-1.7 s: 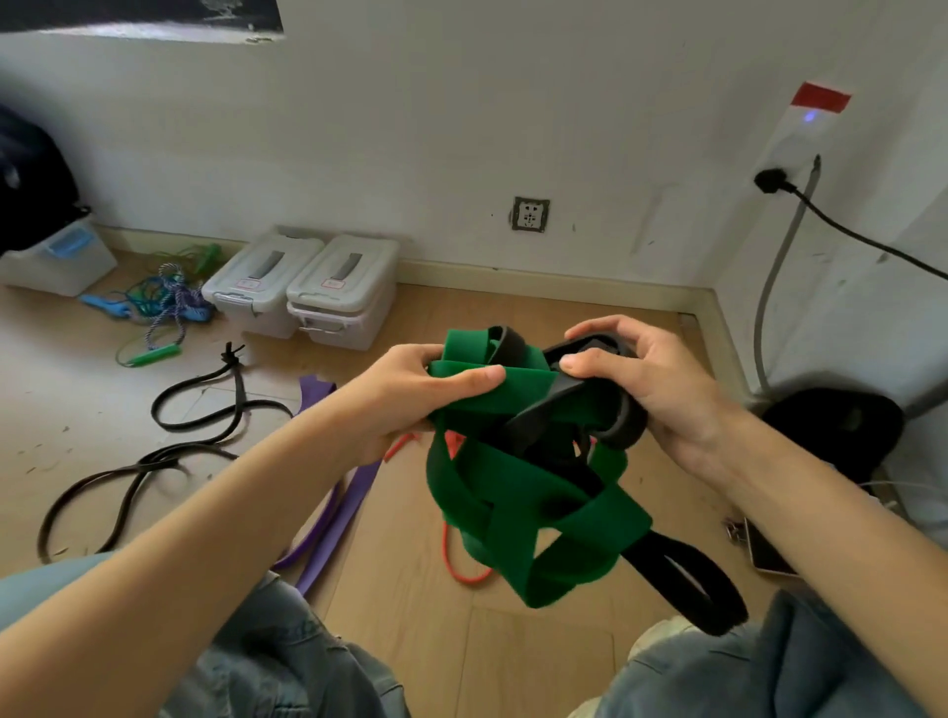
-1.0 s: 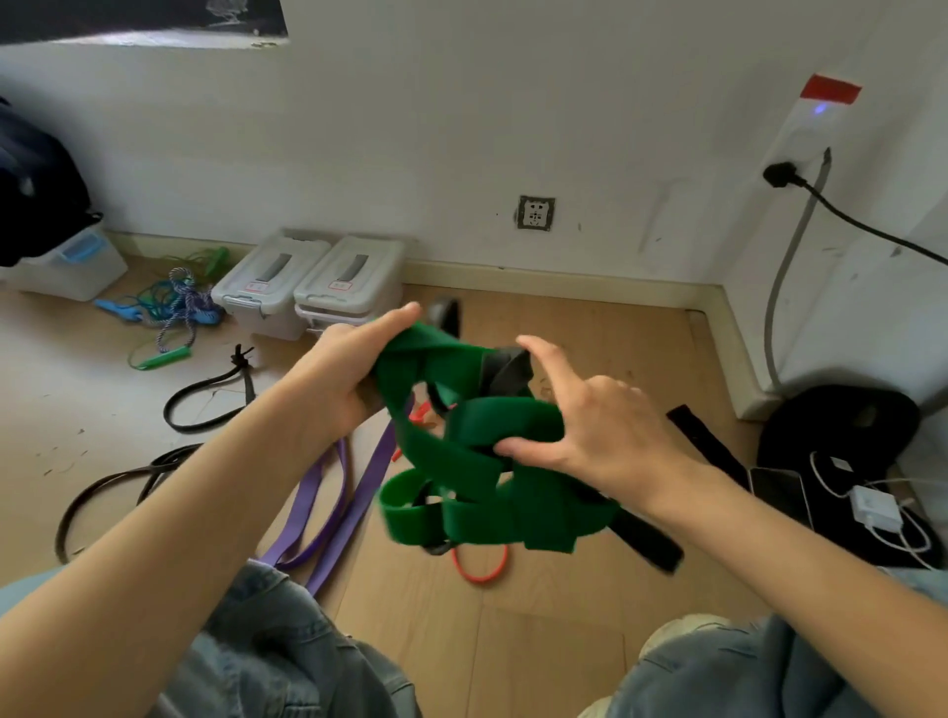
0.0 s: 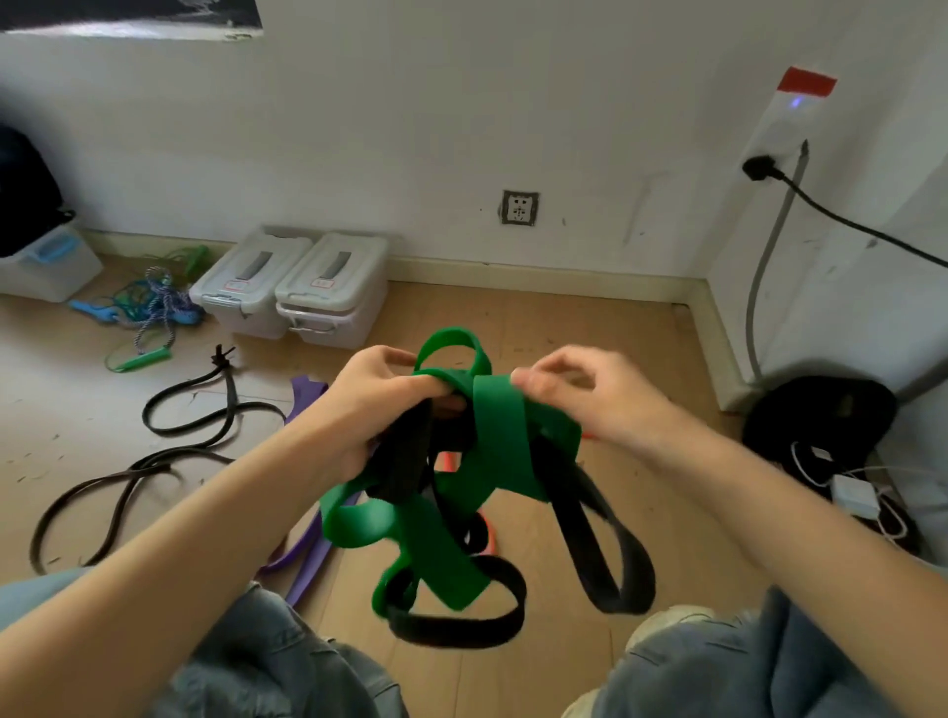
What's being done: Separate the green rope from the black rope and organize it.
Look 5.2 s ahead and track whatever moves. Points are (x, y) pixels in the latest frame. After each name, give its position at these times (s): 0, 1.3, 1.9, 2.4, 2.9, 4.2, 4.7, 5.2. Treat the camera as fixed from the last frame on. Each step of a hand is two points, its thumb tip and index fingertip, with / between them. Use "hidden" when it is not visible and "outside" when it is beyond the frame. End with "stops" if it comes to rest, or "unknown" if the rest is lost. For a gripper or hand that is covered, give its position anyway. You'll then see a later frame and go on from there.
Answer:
green resistance band: (481, 452) (501, 422) (500, 445) (519, 438) (471, 429) (557, 489) (507, 416) (558, 487)
black resistance band: (504, 511) (537, 549) (483, 609) (511, 551) (451, 557) (499, 504) (471, 438) (556, 518)
left hand: (461, 387)/(444, 364) (459, 328)/(476, 357) (500, 493)/(507, 412) (530, 394)/(530, 379) (458, 287)/(451, 302) (528, 408)/(527, 430) (468, 334)/(485, 356) (523, 446)/(523, 444)
right hand: (504, 374)/(518, 367) (558, 342)/(538, 353) (494, 340)/(475, 353) (605, 409)/(628, 420) (473, 379)/(477, 392) (578, 358)/(558, 351) (462, 486)/(462, 470) (518, 333)/(507, 330)

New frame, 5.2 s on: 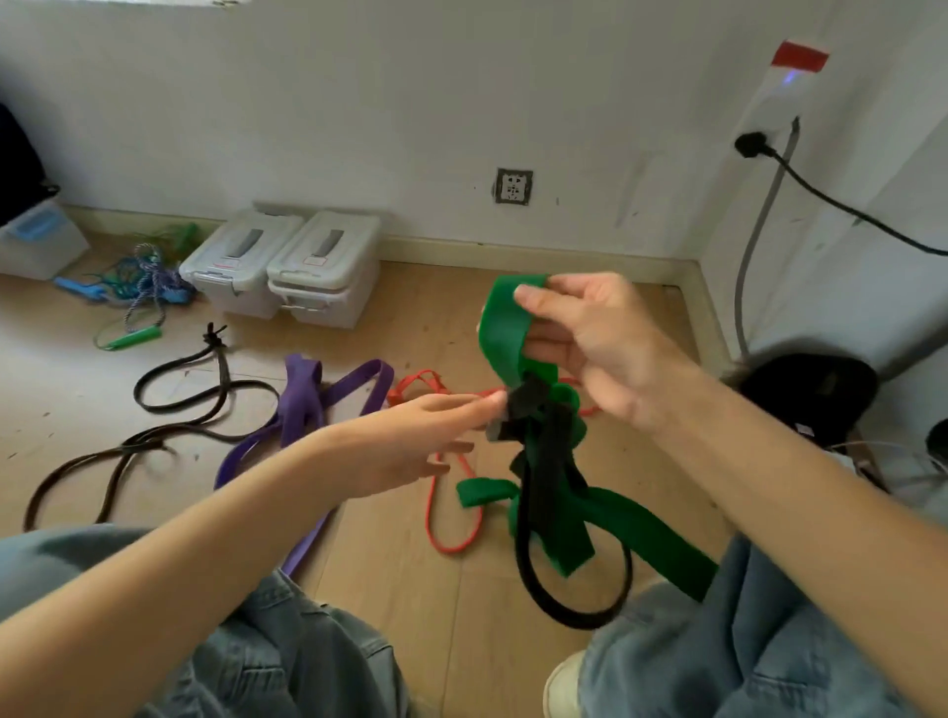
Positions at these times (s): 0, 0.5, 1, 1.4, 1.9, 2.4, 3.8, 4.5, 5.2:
green resistance band: (548, 444) (504, 468) (564, 389) (534, 399) (454, 415) (468, 418) (519, 384) (456, 402) (465, 405)
black resistance band: (545, 474) (469, 367) (476, 390) (482, 414) (454, 414) (471, 374) (502, 414) (486, 382) (472, 420)
left hand: (514, 404)/(514, 408) (467, 335)/(474, 331) (471, 316)/(494, 347) (468, 306)/(484, 333) (437, 240)/(449, 251) (421, 262)/(438, 258) (368, 335)/(346, 303) (448, 258)/(453, 266) (443, 234)/(469, 279)
right hand: (510, 294)/(499, 292) (540, 306)/(509, 328) (541, 329)/(543, 319) (576, 307)/(581, 302) (499, 459)/(470, 367) (519, 322)/(503, 325) (558, 306)/(578, 313) (554, 389)/(567, 374) (487, 399)/(461, 389)

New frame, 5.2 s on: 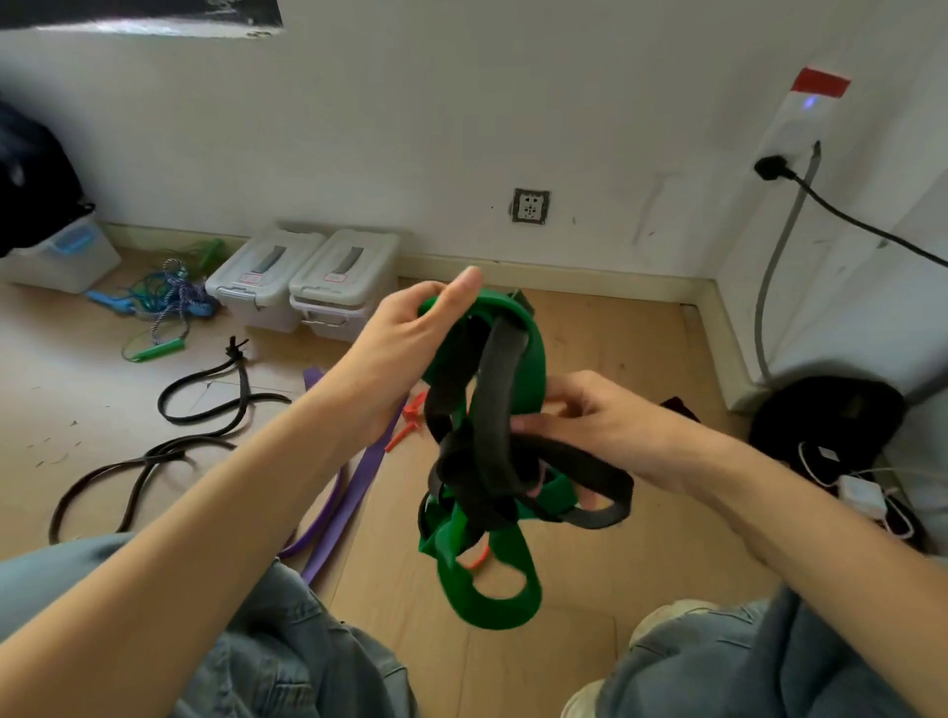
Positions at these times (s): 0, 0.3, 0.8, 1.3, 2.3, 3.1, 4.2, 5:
green resistance band: (489, 429) (499, 444) (521, 385) (504, 417) (509, 385) (494, 441) (527, 389) (467, 472)
black resistance band: (496, 444) (522, 407) (512, 430) (554, 539) (519, 556) (532, 516) (504, 455) (467, 420)
left hand: (472, 263)/(493, 304) (485, 330)/(468, 387) (461, 328)/(460, 339) (472, 331)/(468, 361) (514, 319)/(523, 331) (474, 368)/(443, 393) (470, 364)/(500, 345) (498, 279)/(502, 271)
right hand: (511, 424)/(484, 412) (579, 330)/(570, 329) (553, 334)/(532, 344) (576, 326)/(535, 338) (557, 341)/(534, 330) (549, 392)/(531, 381) (636, 268)/(627, 262) (510, 417)/(493, 373)

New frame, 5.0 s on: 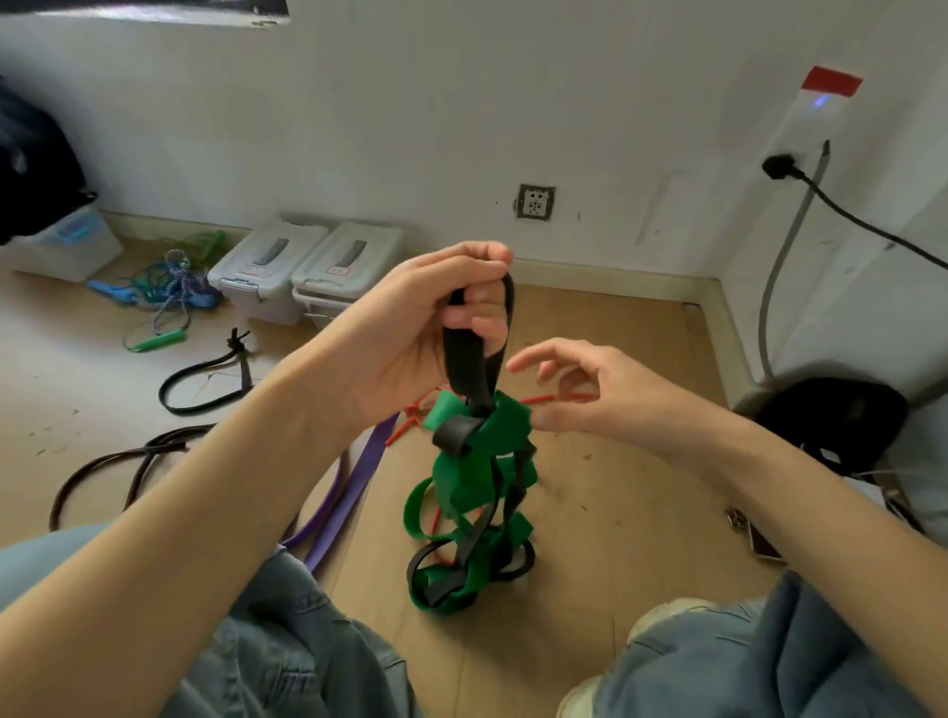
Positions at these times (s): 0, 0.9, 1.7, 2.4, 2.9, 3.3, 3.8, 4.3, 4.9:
green resistance band: (474, 466) (511, 437) (495, 488) (547, 466) (543, 501) (537, 431) (568, 433) (498, 491) (502, 476)
black resistance band: (474, 415) (526, 452) (508, 459) (516, 480) (559, 425) (496, 340) (532, 440) (515, 381) (568, 357)
left hand: (508, 272)/(512, 264) (516, 404)/(530, 368) (500, 328)/(517, 373) (463, 384)/(438, 394) (558, 426)/(569, 427) (496, 283)/(505, 289) (499, 425)/(502, 416) (499, 291)/(513, 303) (503, 379)/(513, 361)
right hand: (516, 413)/(499, 368) (546, 357)/(550, 353) (537, 398)/(532, 387) (573, 355)/(585, 346) (605, 286)/(623, 277) (523, 390)/(512, 371) (615, 279)/(611, 311) (516, 392)/(501, 387) (619, 275)/(609, 265)

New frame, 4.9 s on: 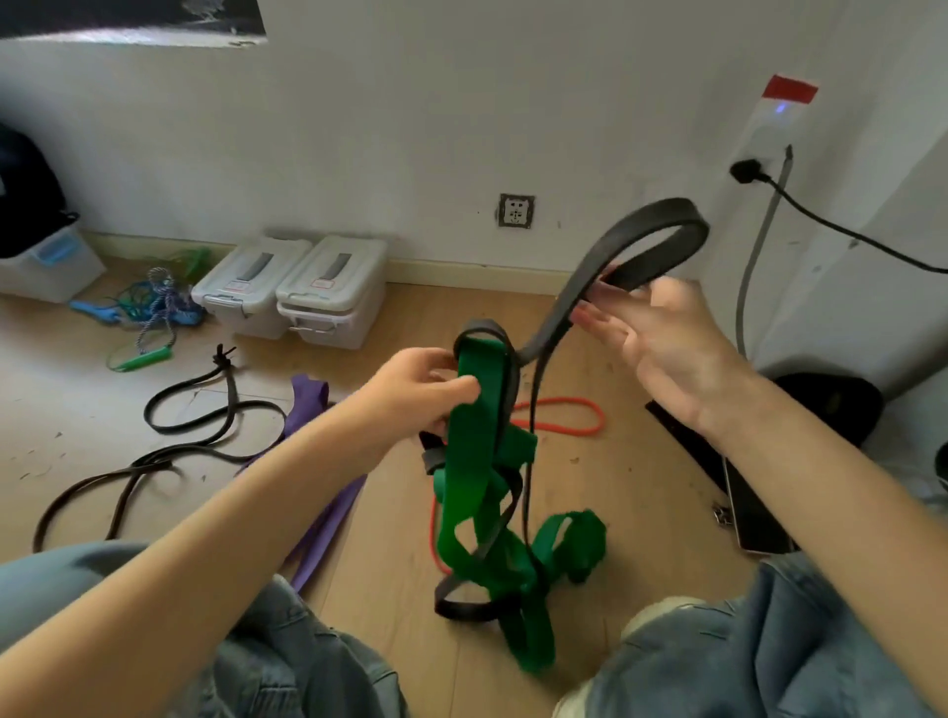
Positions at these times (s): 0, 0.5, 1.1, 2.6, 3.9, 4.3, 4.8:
green resistance band: (481, 481) (461, 450) (523, 447) (459, 496) (471, 435) (471, 428) (467, 448)
black resistance band: (541, 363) (497, 427) (530, 417) (466, 430) (483, 436) (435, 495) (472, 506)
left hand: (479, 386)/(489, 368) (439, 305)/(465, 322) (432, 333)/(443, 321) (437, 285)/(439, 313) (481, 309)/(500, 261) (477, 370)/(488, 327) (502, 341)/(500, 349)
right hand: (584, 282)/(576, 272) (510, 451)/(477, 376) (532, 351)/(536, 342) (526, 333)/(515, 339) (530, 447)/(531, 403) (538, 308)/(528, 339) (513, 399)/(497, 365)

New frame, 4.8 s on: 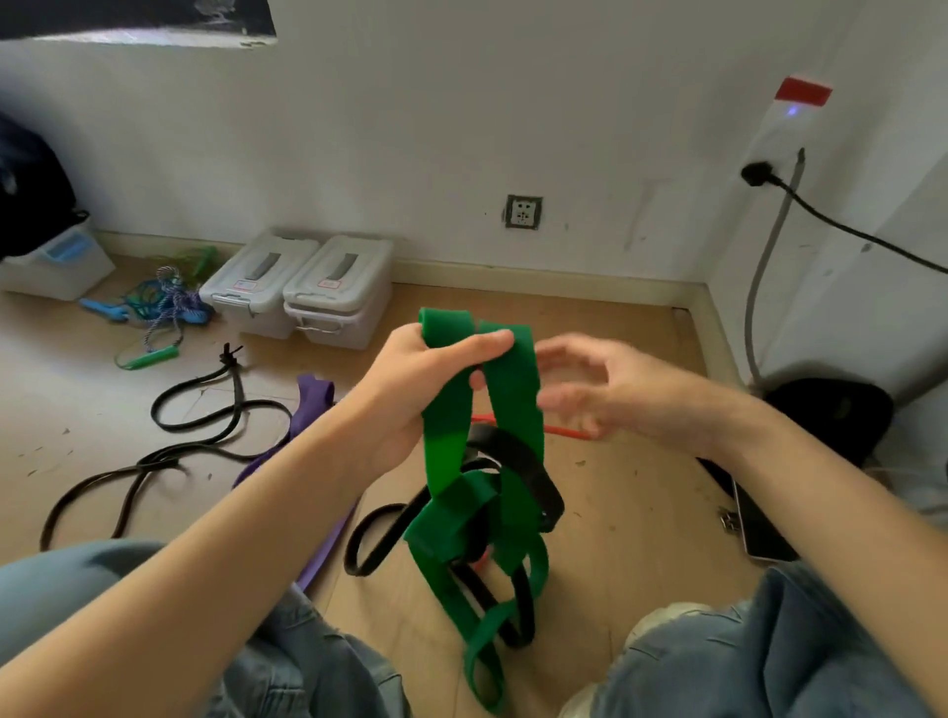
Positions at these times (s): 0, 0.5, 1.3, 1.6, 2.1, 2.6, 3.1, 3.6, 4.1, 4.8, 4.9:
green resistance band: (477, 452) (473, 420) (477, 432) (498, 432) (466, 455) (464, 414) (503, 458) (506, 421) (494, 418) (464, 418) (461, 428)
black resistance band: (481, 511) (489, 539) (496, 519) (490, 542) (488, 521) (494, 509) (492, 552) (510, 554) (496, 551) (467, 560) (458, 563)
left hand: (512, 344)/(511, 353) (509, 346)/(508, 350) (523, 341)/(518, 337) (535, 417)/(530, 412) (482, 335)/(479, 346) (507, 334)/(503, 352) (483, 519)/(480, 500) (496, 324)/(497, 329) (518, 361)/(516, 347) (485, 309)/(487, 321) (480, 311)/(482, 329)
right hand: (524, 403)/(506, 368) (536, 381)/(514, 372) (516, 413)/(495, 403) (597, 271)/(553, 275) (518, 429)/(510, 421) (510, 430)/(519, 404) (579, 274)/(568, 285) (531, 391)/(500, 383) (608, 274)/(547, 295) (498, 422)/(476, 415) (509, 388)/(486, 394)

